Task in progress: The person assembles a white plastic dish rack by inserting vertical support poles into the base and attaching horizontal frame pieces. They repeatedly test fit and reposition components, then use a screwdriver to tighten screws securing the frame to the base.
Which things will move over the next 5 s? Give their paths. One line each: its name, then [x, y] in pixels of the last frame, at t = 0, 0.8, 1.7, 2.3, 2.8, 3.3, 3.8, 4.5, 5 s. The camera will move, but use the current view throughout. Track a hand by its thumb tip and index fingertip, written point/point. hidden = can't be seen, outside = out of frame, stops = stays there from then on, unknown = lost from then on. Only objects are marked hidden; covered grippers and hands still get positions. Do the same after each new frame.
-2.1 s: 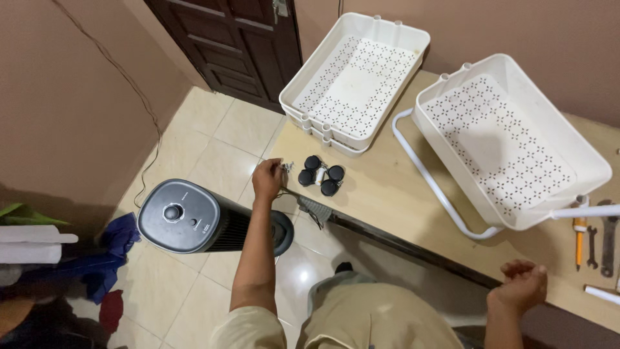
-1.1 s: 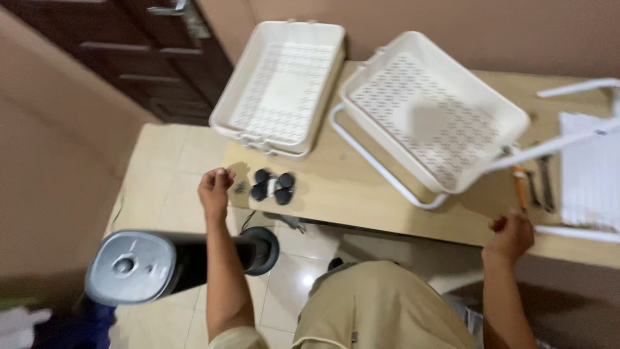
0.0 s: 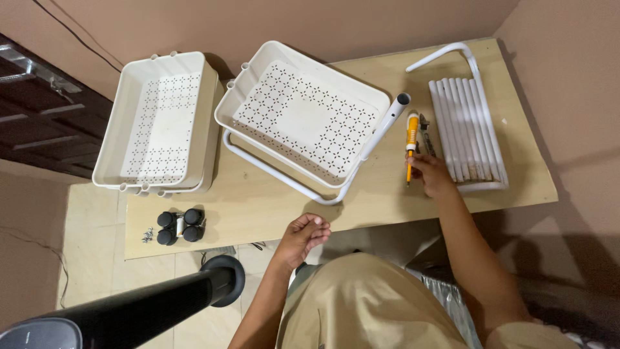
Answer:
orange and white screwdriver handle: [413, 131] [398, 183] [314, 253] [285, 309] outside outside outside outside outside
orange screwdriver shaft: [409, 169] [385, 218] [274, 235] [271, 253] [305, 275] [334, 298] [352, 304] [340, 310] [323, 304]
small metal screw: [319, 224] [290, 203] stops
left hand: [318, 219]/[322, 221] [303, 208]/[302, 204] [270, 231]/[287, 232] [268, 252]/[287, 247] [303, 277]/[320, 273] [336, 301]/[352, 295] [353, 313]/[369, 305] [342, 317]/[360, 305] [333, 283]/[322, 305]
right hand: [410, 161]/[407, 160] [392, 211]/[390, 207] [344, 244]/[317, 246] [297, 271]/[288, 264] [327, 291]/[316, 296] [353, 316]/[342, 297] [365, 321]/[355, 307] [357, 318]/[346, 314] [346, 341]/outside

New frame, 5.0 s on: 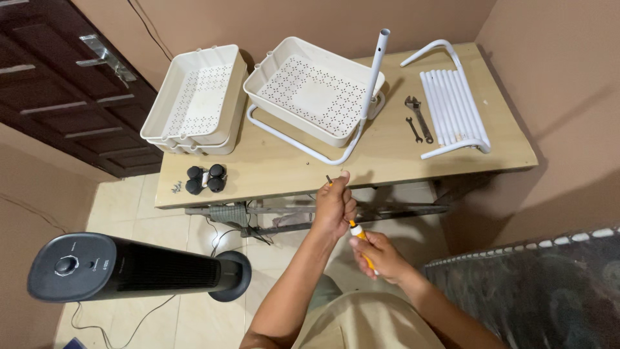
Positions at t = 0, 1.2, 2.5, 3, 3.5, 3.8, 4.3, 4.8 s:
orange and white screwdriver handle: [365, 248] [379, 260] [344, 237] [342, 260] [317, 222] [305, 203] [322, 178] [334, 177]
orange screwdriver shaft: [337, 194] [364, 207] [353, 234] [352, 254] [367, 190] [318, 152] [343, 132] [351, 145]
left hand: [345, 174]/[336, 192] [362, 197]/[373, 198] [341, 244]/[339, 233] [352, 263]/[350, 273] [315, 233]/[314, 243] [315, 205]/[316, 205] [334, 176]/[333, 172] [343, 172]/[337, 170]
right hand: [353, 242]/[357, 254] [374, 224]/[364, 226] [359, 239]/[360, 226] [361, 256]/[370, 242] [358, 166]/[367, 159] [326, 157]/[326, 156] [341, 135]/[342, 113] [345, 152]/[344, 149]

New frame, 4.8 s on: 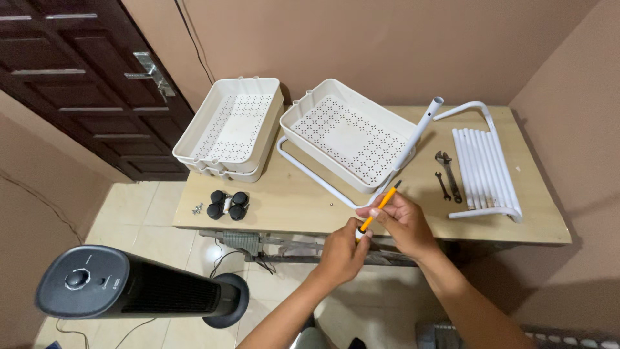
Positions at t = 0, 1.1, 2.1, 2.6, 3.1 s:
orange and white screwdriver handle: [358, 235] [362, 270] [356, 261] [378, 277] [380, 267]
orange screwdriver shaft: [381, 205] [351, 227] [348, 223] [369, 235] [378, 225]
small metal screw: [327, 205] [319, 200] [343, 202] [364, 214] [376, 206]
left hand: [370, 232]/[363, 228] [327, 208]/[322, 197] [338, 197]/[344, 200] [361, 209]/[364, 214] [373, 202]/[376, 208]
right hand: [374, 210]/[373, 206] [365, 263]/[358, 260] [357, 259]/[356, 253] [382, 272]/[377, 266] [384, 262]/[378, 257]

